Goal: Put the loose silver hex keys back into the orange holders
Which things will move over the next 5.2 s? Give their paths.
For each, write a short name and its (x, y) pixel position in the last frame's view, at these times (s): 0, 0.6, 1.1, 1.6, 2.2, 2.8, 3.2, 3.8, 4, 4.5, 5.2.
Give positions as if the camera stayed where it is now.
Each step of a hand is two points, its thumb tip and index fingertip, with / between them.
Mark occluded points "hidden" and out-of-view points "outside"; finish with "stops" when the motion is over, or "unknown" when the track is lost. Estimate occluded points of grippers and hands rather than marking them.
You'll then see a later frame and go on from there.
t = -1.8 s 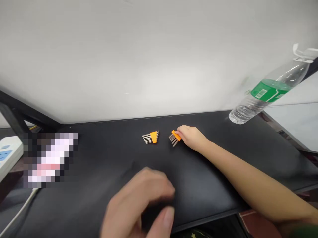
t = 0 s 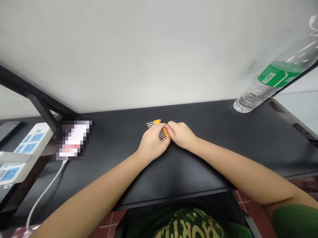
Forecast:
largest silver hex key: hidden hidden (187, 124) (180, 129) (175, 133) (173, 133) (167, 138) (169, 136) (170, 136) (171, 138) (173, 141)
large silver hex key: hidden hidden (179, 124) (179, 124) (179, 124) (179, 125) (179, 125) (175, 133) (176, 130) (176, 134) (174, 137)
left hand: (168, 135)/(169, 127) (164, 134)/(163, 123) (164, 139)/(165, 128) (162, 136)/(166, 125) (165, 134)/(167, 125) (167, 135)/(167, 126) (164, 136)/(168, 124) (164, 135)/(167, 125) (164, 134)/(167, 125) (166, 136)/(168, 126) (169, 139)/(170, 128)
right hand: (166, 126)/(171, 133) (178, 117)/(182, 121) (193, 121)/(191, 121) (189, 131)/(188, 133) (183, 133)/(183, 137) (172, 134)/(176, 132) (181, 124)/(180, 125) (186, 134)/(185, 136) (183, 132)/(183, 133) (187, 137)/(184, 137) (172, 137)/(174, 135)

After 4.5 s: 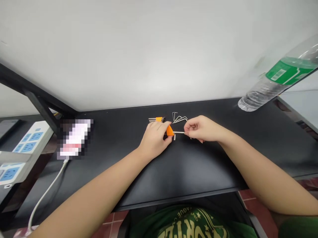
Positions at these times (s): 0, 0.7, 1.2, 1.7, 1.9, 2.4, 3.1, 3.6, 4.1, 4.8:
large silver hex key: (179, 132) (178, 136) (174, 137) (171, 136) (170, 136) (170, 137) hidden hidden hidden hidden
medium silver hex key: (182, 120) (182, 120) (180, 121) (180, 121) (185, 128) (177, 130) (173, 136) (172, 138) hidden hidden
medium-thin silver hex key: (179, 119) (179, 119) (179, 119) (179, 119) (179, 119) (179, 119) (179, 119) (181, 119) (186, 128) (175, 132)
right hand: (191, 136)/(188, 136) (176, 136)/(178, 134) (188, 120)/(185, 120) (187, 122)/(184, 122) (192, 129)/(192, 130) (187, 137)/(185, 135) (172, 134)/(174, 133) (187, 120)/(184, 119) (194, 129)/(193, 133) (181, 137)/(182, 135)

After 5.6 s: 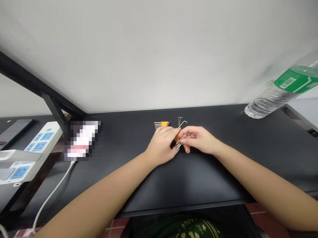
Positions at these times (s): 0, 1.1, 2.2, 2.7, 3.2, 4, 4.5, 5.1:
thin silver hex key: (183, 123) (185, 126) (182, 136) (184, 138) (182, 138) (180, 140) hidden hidden
small silver hex key: (180, 120) (180, 120) (180, 120) (180, 120) (180, 120) (180, 120) (181, 120) (188, 135)
left hand: (179, 142)/(183, 132) (176, 143)/(182, 130) (175, 142)/(181, 130) (176, 142)/(182, 131) (177, 142)/(184, 134) (178, 143)/(184, 136) (176, 142)/(181, 131) (173, 141)/(179, 130)
right hand: (179, 141)/(179, 139) (191, 127)/(190, 129) (190, 143)/(187, 140) (189, 140)/(186, 137) (181, 140)/(182, 137) (179, 139)/(184, 139) (185, 126)/(179, 120) (195, 138)/(195, 140)

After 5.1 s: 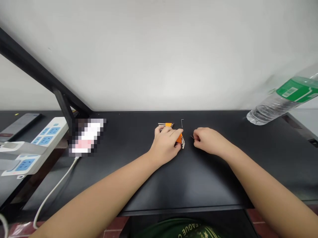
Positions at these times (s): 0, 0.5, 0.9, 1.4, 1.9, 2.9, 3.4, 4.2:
orange hex key holder: (179, 138) (180, 138) (181, 140) (186, 145) (184, 143) stops
largest silver hex key: (183, 145) (182, 146) (183, 148) (188, 151) (188, 151) hidden hidden (189, 153)
small silver hex key: (192, 137) (186, 136) (186, 137) (191, 140) (187, 139) (184, 139) (184, 142) (186, 139)
left hand: (177, 142)/(183, 132) (177, 142)/(184, 132) (178, 142)/(185, 131) (183, 144)/(191, 135) (183, 145)/(187, 139) (182, 144)/(186, 134) (185, 145)/(188, 132) (185, 147)/(189, 136)
right hand: (198, 140)/(199, 142) (192, 144)/(191, 143) (193, 143)/(192, 145) (198, 141)/(199, 148) (188, 141)/(189, 143) (185, 142)/(185, 139) (185, 141)/(182, 142) (187, 140)/(185, 142)

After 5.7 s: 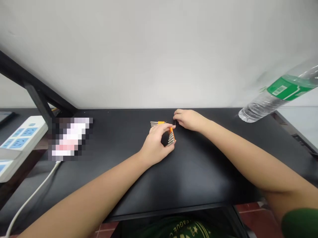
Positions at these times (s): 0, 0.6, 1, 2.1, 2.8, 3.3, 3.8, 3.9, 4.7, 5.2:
orange hex key holder: (172, 133) (171, 134) (173, 137) (174, 141) (180, 139) (184, 143) (179, 143) (179, 144) (169, 132) (172, 135)
smallest silver hex key: (175, 122) (183, 130) (179, 134) (176, 138) (181, 135) (179, 134) hidden hidden hidden hidden
left hand: (172, 141)/(173, 126) (171, 141)/(175, 129) (171, 142)/(178, 131) (176, 144)/(178, 136) (180, 148)/(182, 136) (183, 149)/(180, 133) (181, 149)/(176, 133) (180, 148)/(175, 133) (169, 138)/(172, 124) (172, 139)/(176, 127)
right hand: (179, 120)/(175, 121) (188, 139)/(188, 138) (183, 139)/(184, 137) (177, 141)/(176, 138) (185, 137)/(185, 138) (181, 136)/(181, 137) (181, 138)/(172, 136) (181, 139)/(172, 134) (178, 139)/(175, 131) (177, 143)/(175, 135)

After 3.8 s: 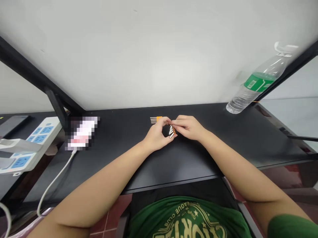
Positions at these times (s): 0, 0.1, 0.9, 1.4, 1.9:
orange hex key holder: (174, 130) (174, 131) (166, 123) (168, 126) (168, 127)
left hand: (176, 135)/(171, 122) (175, 134)/(170, 122) (166, 128)/(167, 116) (169, 129)/(171, 119) (169, 129)/(171, 118)

